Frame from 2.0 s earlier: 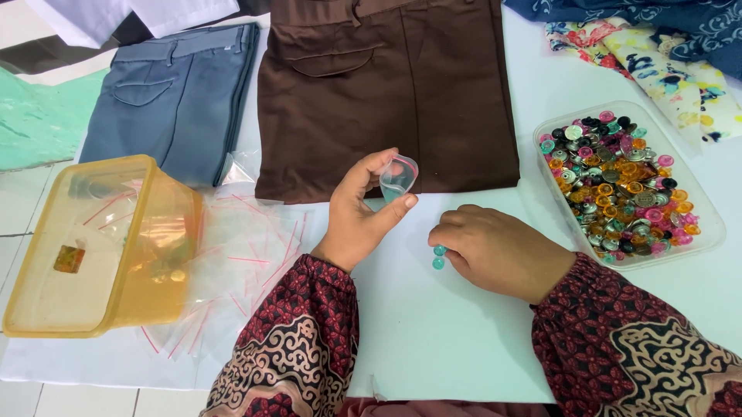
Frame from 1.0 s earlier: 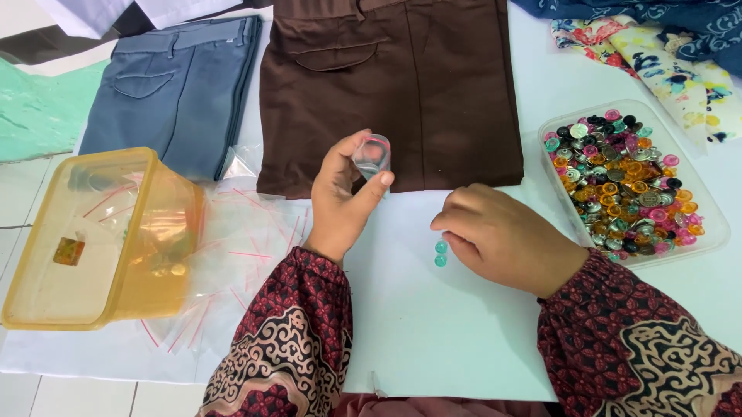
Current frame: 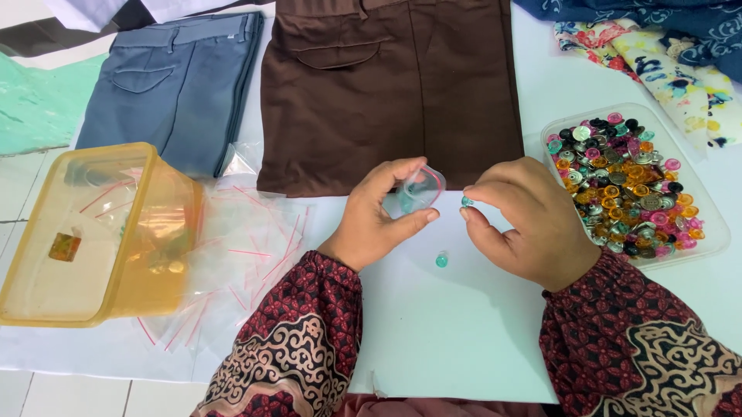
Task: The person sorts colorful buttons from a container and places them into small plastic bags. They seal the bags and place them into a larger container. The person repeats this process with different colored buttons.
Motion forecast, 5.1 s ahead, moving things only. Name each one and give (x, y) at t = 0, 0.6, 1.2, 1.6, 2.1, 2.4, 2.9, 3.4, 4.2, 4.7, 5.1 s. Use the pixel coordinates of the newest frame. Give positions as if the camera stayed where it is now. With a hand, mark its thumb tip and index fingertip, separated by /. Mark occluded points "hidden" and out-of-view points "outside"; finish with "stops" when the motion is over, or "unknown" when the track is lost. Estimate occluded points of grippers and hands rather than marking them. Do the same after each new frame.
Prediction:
small clear zip bag: (415, 192) (368, 156) (399, 180) (401, 186) (425, 212) (425, 207) (429, 201) (442, 207) (442, 259) (443, 262) (443, 266)
left hand: (436, 214)/(422, 160) (394, 172)/(369, 132) (423, 195)/(399, 147) (425, 203)/(407, 153) (448, 233)/(442, 181) (446, 229)/(437, 175) (429, 202)/(430, 187) (437, 212)/(434, 193) (396, 200)/(412, 200) (426, 237)/(431, 237) (426, 238)/(427, 239)
right hand: (466, 208)/(461, 189) (445, 223)/(440, 207) (437, 272)/(441, 264) (439, 237)/(432, 243) (451, 213)/(445, 202) (437, 223)/(451, 186) (456, 208)/(451, 189) (465, 196)/(463, 189) (454, 223)/(447, 222) (458, 229)/(446, 234) (454, 244)/(442, 236)

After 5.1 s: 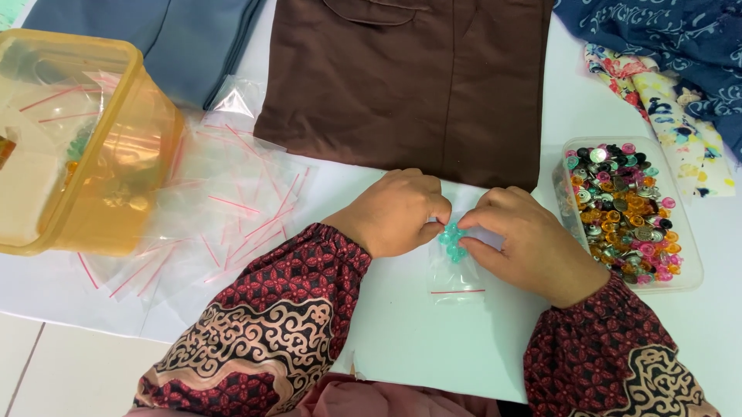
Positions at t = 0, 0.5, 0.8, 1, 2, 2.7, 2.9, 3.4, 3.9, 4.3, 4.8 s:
small clear zip bag: (454, 257) (453, 252) (451, 249) (448, 247) (451, 253) (449, 251) (448, 250) (448, 247) (447, 246) (443, 244) (437, 242)
left hand: (435, 226)/(436, 227) (439, 240)/(440, 239) (441, 267)/(452, 256) (437, 267)/(447, 257) (428, 298)/(452, 251) (426, 295)/(447, 248) (428, 294)/(449, 252) (435, 291)/(434, 259) (434, 271)/(428, 270) (420, 296)/(433, 265) (414, 256)/(425, 258)
right hand: (467, 238)/(456, 227) (470, 238)/(460, 234) (459, 262)/(452, 232) (456, 261)/(451, 234) (466, 264)/(463, 242) (462, 256)/(454, 242) (460, 255)/(453, 243) (473, 257)/(465, 249) (455, 271)/(455, 268) (460, 265)/(464, 262) (460, 260)/(460, 235)

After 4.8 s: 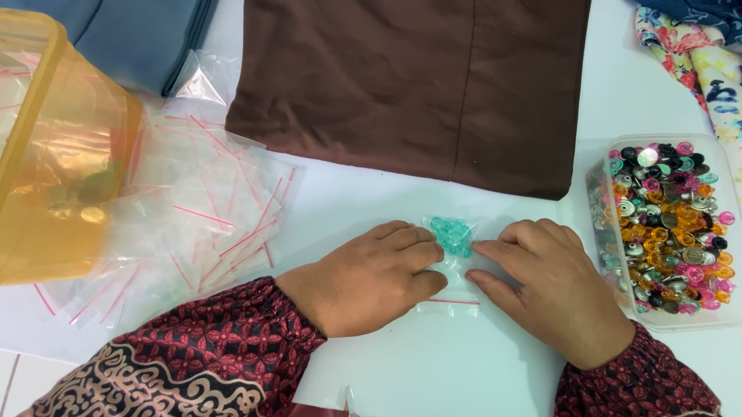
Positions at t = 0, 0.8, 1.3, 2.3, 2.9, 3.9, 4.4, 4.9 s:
small clear zip bag: (450, 262) (451, 259) (453, 261) (451, 257) (450, 253) (451, 255) (447, 257) (473, 315)
left hand: (421, 276)/(434, 281) (419, 270)/(430, 283) (429, 271)/(427, 287) (431, 289)/(411, 305) (428, 271)/(411, 300) (420, 281)/(418, 298) (433, 280)/(415, 291) (457, 322)/(454, 317)
right hand: (474, 278)/(476, 248) (472, 287)/(456, 274) (466, 293)/(458, 276) (483, 294)/(453, 293) (465, 318)/(464, 293) (463, 296)/(460, 292) (466, 296)/(468, 293) (500, 321)/(490, 320)

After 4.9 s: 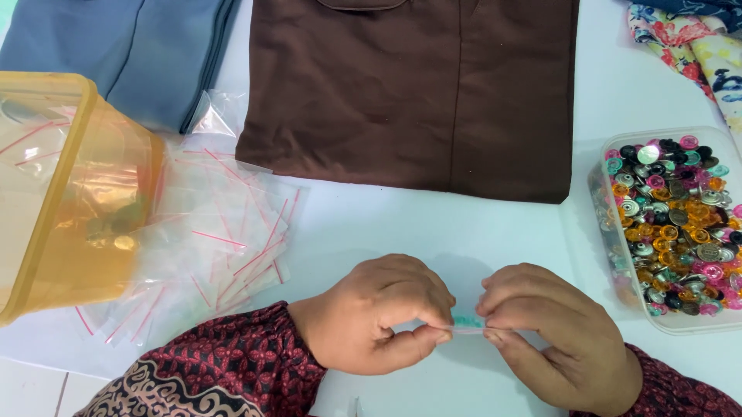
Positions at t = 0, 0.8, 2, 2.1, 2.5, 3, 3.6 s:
small clear zip bag: (466, 323) (446, 279) (443, 276) (439, 278) (464, 240) (511, 201) (496, 182)
left hand: (448, 331)/(444, 326) (422, 258)/(432, 250) (429, 265)/(434, 220) (428, 260)/(433, 233) (456, 227)/(451, 209) (499, 199)/(496, 213) (487, 178)/(488, 183)
right hand: (495, 328)/(486, 328) (505, 270)/(494, 252) (466, 255)/(468, 226) (466, 254)/(466, 238) (485, 248)/(486, 245) (520, 195)/(513, 209) (513, 181)/(501, 194)

